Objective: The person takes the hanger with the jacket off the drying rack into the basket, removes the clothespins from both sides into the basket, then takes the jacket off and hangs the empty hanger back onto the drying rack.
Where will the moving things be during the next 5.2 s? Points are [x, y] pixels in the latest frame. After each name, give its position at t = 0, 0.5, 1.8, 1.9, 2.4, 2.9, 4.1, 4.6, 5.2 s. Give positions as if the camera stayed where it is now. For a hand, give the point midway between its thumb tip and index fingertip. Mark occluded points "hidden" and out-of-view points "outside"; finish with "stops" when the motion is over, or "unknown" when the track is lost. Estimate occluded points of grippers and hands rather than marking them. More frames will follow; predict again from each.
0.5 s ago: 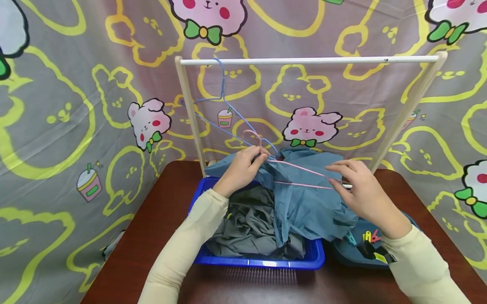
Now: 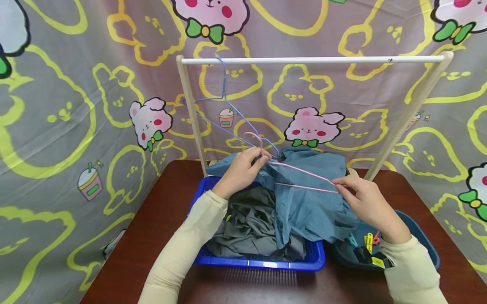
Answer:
pink wire hanger: [272, 171] [273, 173] [301, 175] [303, 176] [319, 179] [344, 183] [368, 153] [353, 141] [342, 121]
blue jacket: [307, 194] [306, 194] [301, 195] [301, 195] [300, 194] [297, 194] [291, 196] stops
left hand: [268, 158] [269, 160] [246, 172] [245, 173] [234, 177] [225, 191] [226, 209] [199, 137] [199, 138]
right hand: [333, 187] [338, 188] [369, 190] [372, 191] [391, 196] [419, 206] [442, 190] [428, 173] [414, 148]

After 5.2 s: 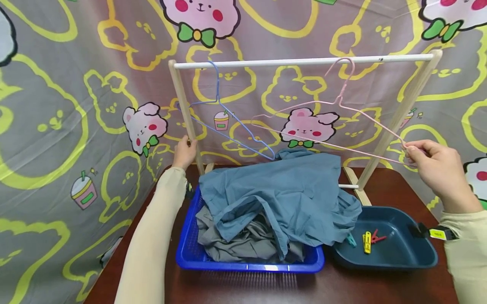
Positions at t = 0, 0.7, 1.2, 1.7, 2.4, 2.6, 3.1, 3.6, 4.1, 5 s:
pink wire hanger: [336, 121] [331, 102] [312, 114] [300, 113] stops
left hand: [194, 142] [194, 142] [194, 142] [194, 143] [208, 171] [215, 174] [223, 181] [226, 177] [228, 177] [235, 169]
right hand: [408, 146] [398, 126] [378, 126] [356, 132] [350, 172] [343, 179] [320, 176] [321, 162] [318, 179] [286, 228]

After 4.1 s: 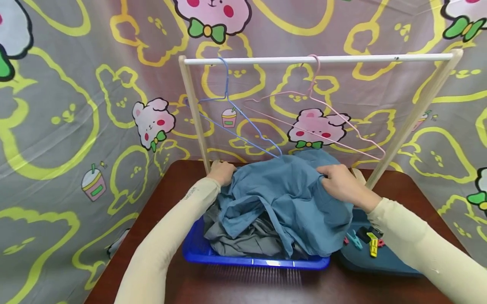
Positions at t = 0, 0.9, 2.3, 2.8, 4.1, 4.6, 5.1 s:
left hand: [234, 175] [241, 167] [252, 199] [254, 171] [252, 201] [250, 220] [253, 213]
right hand: [325, 180] [291, 228] [326, 205] [329, 195] [328, 185] [309, 190] [296, 218]

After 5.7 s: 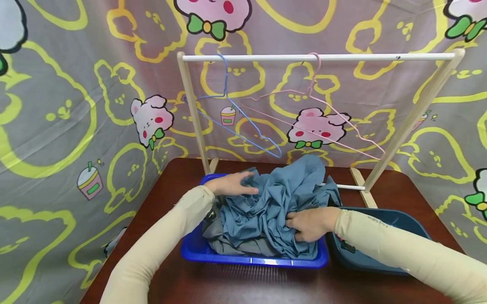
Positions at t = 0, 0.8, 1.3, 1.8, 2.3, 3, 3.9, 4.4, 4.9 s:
left hand: [256, 183] [266, 207] [258, 212] [260, 212] [257, 202] [268, 205] [263, 212] [262, 207] [258, 195]
right hand: [288, 233] [302, 203] [312, 190] [309, 183] [297, 194] [282, 229] [306, 197] [309, 185] [304, 187]

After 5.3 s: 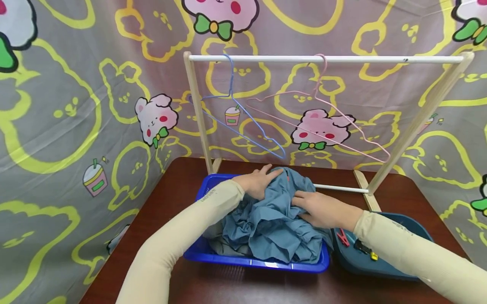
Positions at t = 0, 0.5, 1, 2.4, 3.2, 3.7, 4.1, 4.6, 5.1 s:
blue jacket: [280, 218] [283, 219] [284, 217] [283, 218] [285, 216] [286, 217] [284, 214] [269, 220] [271, 218]
left hand: [273, 182] [279, 186] [277, 181] [275, 191] [273, 208] unknown
right hand: [294, 214] [306, 208] [323, 212] [303, 192] [309, 178] [308, 176] [302, 172] [291, 235] [294, 233]

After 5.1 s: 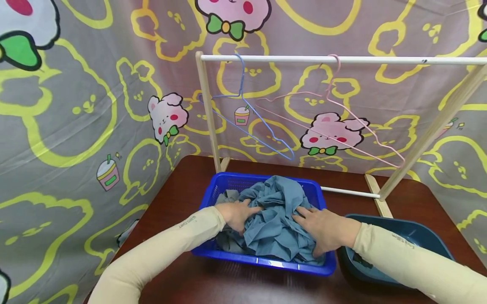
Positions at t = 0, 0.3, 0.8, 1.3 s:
left hand: [254, 222] [257, 215] [274, 202] unknown

